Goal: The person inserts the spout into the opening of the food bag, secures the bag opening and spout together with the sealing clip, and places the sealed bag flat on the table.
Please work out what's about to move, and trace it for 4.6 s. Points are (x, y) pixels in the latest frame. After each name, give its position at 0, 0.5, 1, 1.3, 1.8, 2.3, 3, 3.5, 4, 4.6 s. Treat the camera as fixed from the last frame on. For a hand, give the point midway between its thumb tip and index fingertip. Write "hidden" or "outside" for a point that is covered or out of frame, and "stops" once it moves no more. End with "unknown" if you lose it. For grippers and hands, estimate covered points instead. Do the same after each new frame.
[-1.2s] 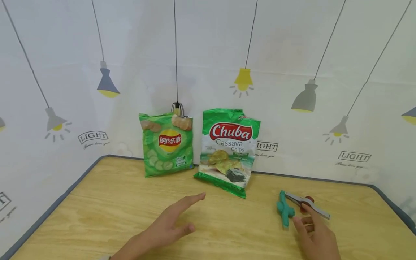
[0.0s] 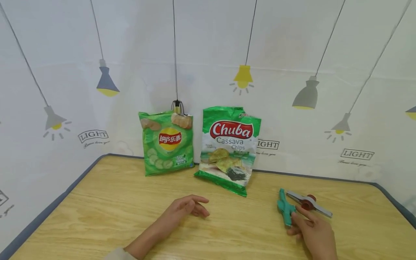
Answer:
teal capped spout: (286, 207) (287, 207) (286, 207) (282, 204) (258, 217) (244, 228) (237, 235) (234, 235) (233, 240) (233, 241)
teal hinged sealing clip: (285, 207) (284, 205) (282, 206) (279, 204) (257, 218) (244, 229) (236, 237) (233, 236) (231, 240) (231, 240)
left hand: (202, 196) (202, 197) (203, 198) (204, 200) (208, 202) (217, 211) (218, 224) (216, 221) (215, 219) (216, 217)
right hand: (291, 204) (286, 200) (286, 200) (284, 199) (262, 210) (249, 218) (244, 227) (242, 232) (242, 236) (242, 237)

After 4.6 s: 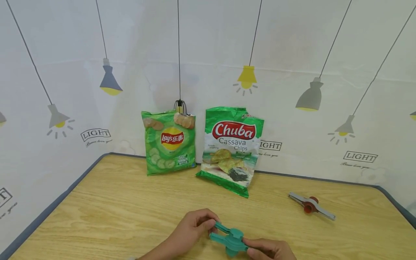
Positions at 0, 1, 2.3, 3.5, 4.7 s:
teal capped spout: (235, 242) (237, 240) (234, 244) (215, 228) (217, 233)
teal hinged sealing clip: (233, 241) (235, 235) (234, 243) (254, 223) (252, 224)
left hand: (218, 217) (217, 209) (237, 236) (220, 211) (198, 186)
right hand: (244, 238) (246, 239) (241, 244) (267, 221) (254, 221)

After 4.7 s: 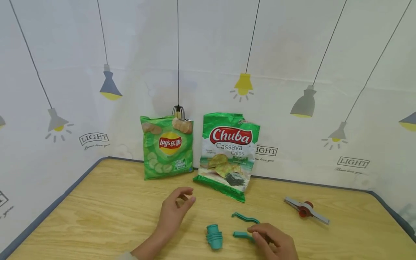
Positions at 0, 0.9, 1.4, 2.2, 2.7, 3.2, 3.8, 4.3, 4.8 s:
green Lay's chip bag: (168, 147) (168, 147) (168, 147) (167, 150) (168, 152) (168, 152) (168, 159) (161, 164) (170, 176)
teal capped spout: (214, 237) (214, 237) (213, 236) (214, 239) (217, 241) (217, 235) (220, 229) (229, 218) (247, 199)
left hand: (195, 190) (153, 160) (153, 160) (151, 161) (152, 163) (157, 165) (157, 171) (150, 175) (153, 181)
right hand: (250, 224) (217, 222) (215, 223) (210, 222) (213, 224) (217, 218) (220, 213) (230, 202) (248, 187)

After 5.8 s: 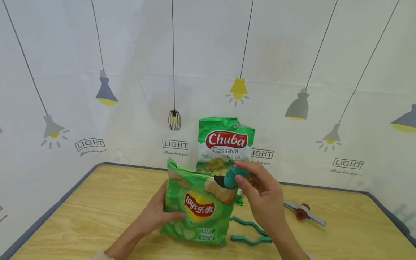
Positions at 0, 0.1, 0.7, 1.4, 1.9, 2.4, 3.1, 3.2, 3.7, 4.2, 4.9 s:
teal capped spout: (235, 177) (236, 176) (230, 179) (225, 183) (229, 183) stops
left hand: (186, 191) (185, 179) (190, 169) (218, 183) (221, 186) stops
right hand: (237, 168) (238, 168) (229, 175) (225, 182) (229, 184) (230, 183) (237, 181) (243, 179) (259, 195) (259, 221) (258, 232)

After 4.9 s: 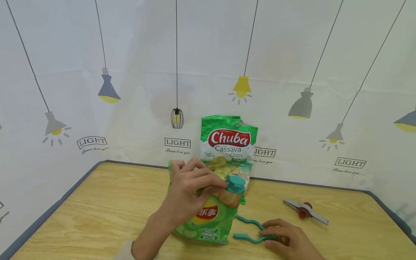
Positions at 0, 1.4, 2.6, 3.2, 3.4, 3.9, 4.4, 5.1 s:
teal hinged sealing clip: (254, 230) (258, 220) (259, 201) (241, 198) (237, 197) (234, 197) (234, 195) (232, 193)
right hand: (261, 230) (268, 223) (274, 202) (255, 196) (251, 195) stops

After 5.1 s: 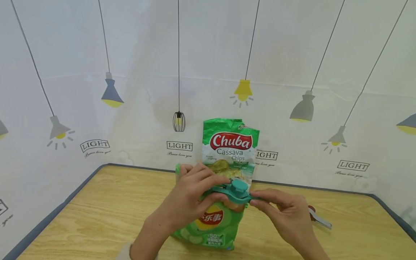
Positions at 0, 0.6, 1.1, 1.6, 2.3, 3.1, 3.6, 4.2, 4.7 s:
teal capped spout: (239, 189) (238, 189) (238, 190) (238, 192) (237, 193) (237, 193) (238, 189) (245, 185) (246, 183)
teal hinged sealing clip: (234, 196) (232, 195) (234, 196) (234, 197) (233, 198) (232, 197) (233, 194) (241, 189) (242, 188)
left hand: (229, 189) (221, 186) (221, 185) (220, 186) (220, 186) (219, 185) (218, 181) (194, 178) (193, 218)
right hand: (252, 196) (251, 195) (249, 193) (245, 197) (244, 200) (243, 199) (246, 195) (253, 190) (254, 187)

